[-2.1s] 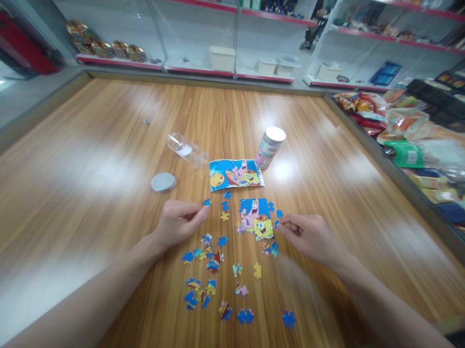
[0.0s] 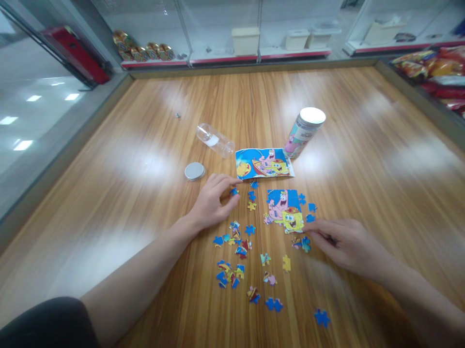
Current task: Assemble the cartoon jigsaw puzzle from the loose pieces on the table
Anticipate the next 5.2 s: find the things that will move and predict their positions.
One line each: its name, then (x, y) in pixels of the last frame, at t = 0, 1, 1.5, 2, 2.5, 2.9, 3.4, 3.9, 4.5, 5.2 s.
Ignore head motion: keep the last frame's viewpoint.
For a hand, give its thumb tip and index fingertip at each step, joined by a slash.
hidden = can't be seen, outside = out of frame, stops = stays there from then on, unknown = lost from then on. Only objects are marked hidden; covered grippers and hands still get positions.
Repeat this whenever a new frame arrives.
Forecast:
blue puzzle piece: (310, 218) (310, 218) (310, 218) (310, 218) (310, 218) (310, 218) (310, 218) (310, 218) (312, 226) (313, 245)
left hand: (237, 196)/(242, 185) (234, 194)/(237, 192) (234, 193)/(236, 191) (234, 193)/(236, 191) (233, 193)/(235, 192) stops
right hand: (315, 235)/(304, 232) (314, 235)/(306, 234) (324, 223)/(321, 224) (323, 226)/(321, 227) (331, 219)/(331, 221) (333, 220)/(335, 227) (328, 227)/(332, 238) (326, 222)/(315, 202) (318, 230)/(318, 228) (323, 246)/(322, 244)

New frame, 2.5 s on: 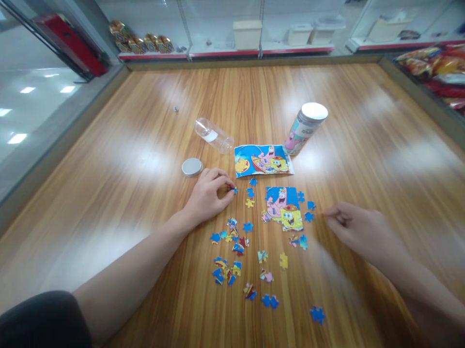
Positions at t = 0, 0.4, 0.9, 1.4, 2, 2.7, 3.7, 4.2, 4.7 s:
blue puzzle piece: (309, 217) (309, 217) (309, 217) (309, 217) (310, 224) (311, 243) (315, 239) (314, 231) (312, 224)
right hand: (329, 217)/(329, 219) (331, 218)/(332, 225) (325, 225)/(329, 236) (324, 220)/(313, 200) (315, 228)/(316, 226) (320, 244)/(319, 242) (319, 244)/(323, 240) (318, 234)/(323, 233) (320, 225)/(320, 228)

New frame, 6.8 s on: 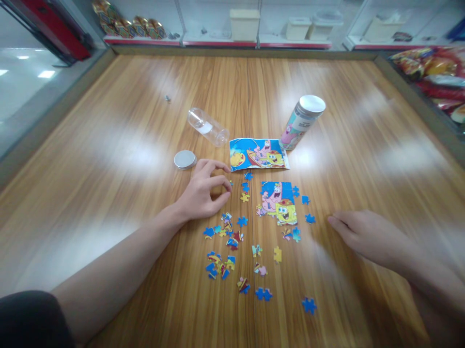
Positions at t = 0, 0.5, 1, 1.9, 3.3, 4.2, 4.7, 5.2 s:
pink puzzle piece: (260, 270) (260, 270) (260, 270) (261, 267) (268, 220) stops
left hand: (228, 193)/(229, 193) (230, 211)/(235, 211) (229, 210)/(237, 210) (241, 228)/(256, 221) (243, 229)/(263, 216) (242, 226)/(262, 217) stops

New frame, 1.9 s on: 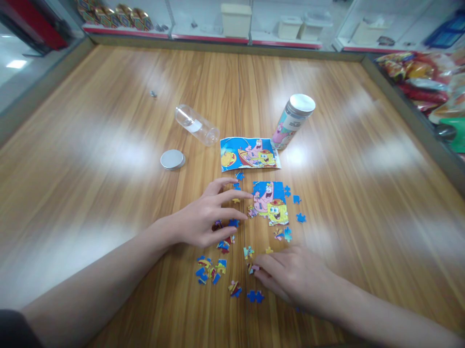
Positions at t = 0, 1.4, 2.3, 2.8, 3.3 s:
pink puzzle piece: (253, 269) (259, 221) stops
right hand: (260, 269)/(263, 272) (261, 228)/(263, 222) (262, 225)/(269, 229) (260, 227)/(262, 220) (261, 224)/(259, 221)

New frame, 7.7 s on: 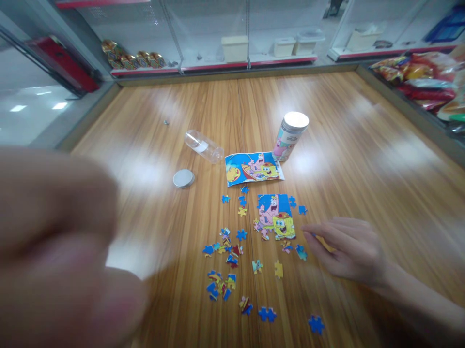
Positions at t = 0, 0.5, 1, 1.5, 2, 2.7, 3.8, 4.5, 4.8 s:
multicolored puzzle piece: (225, 233) (223, 235) (226, 234) (228, 232) (234, 224) (235, 224) hidden hidden (268, 230)
right hand: (308, 235)/(307, 234) (309, 235)/(307, 234) (309, 236)/(308, 234) (309, 236)/(307, 234) (309, 238)/(307, 235) (309, 237)/(307, 236) (307, 238)/(304, 238) (291, 246)/(277, 232) (289, 253)/(276, 241)

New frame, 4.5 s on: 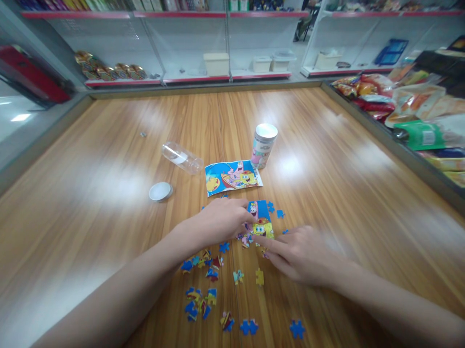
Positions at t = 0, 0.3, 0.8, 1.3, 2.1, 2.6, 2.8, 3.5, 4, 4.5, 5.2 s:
left hand: (246, 224)/(253, 223) (245, 227)/(249, 230) (246, 229)/(249, 232) (246, 230)/(251, 230) (243, 228)/(248, 230) (245, 229)/(248, 231) (244, 228)/(248, 231) (244, 198)/(235, 206) (215, 185)/(202, 201) (217, 193)/(208, 205) (226, 202)/(224, 201)
right hand: (273, 252)/(260, 239) (272, 260)/(259, 248) (272, 245)/(261, 237) (268, 263)/(254, 252) (269, 260)/(257, 251) (277, 270)/(277, 273) (276, 266)/(278, 270) (287, 184)/(300, 190) (278, 191)/(290, 192) (274, 196)/(289, 200) (273, 198)/(289, 202)

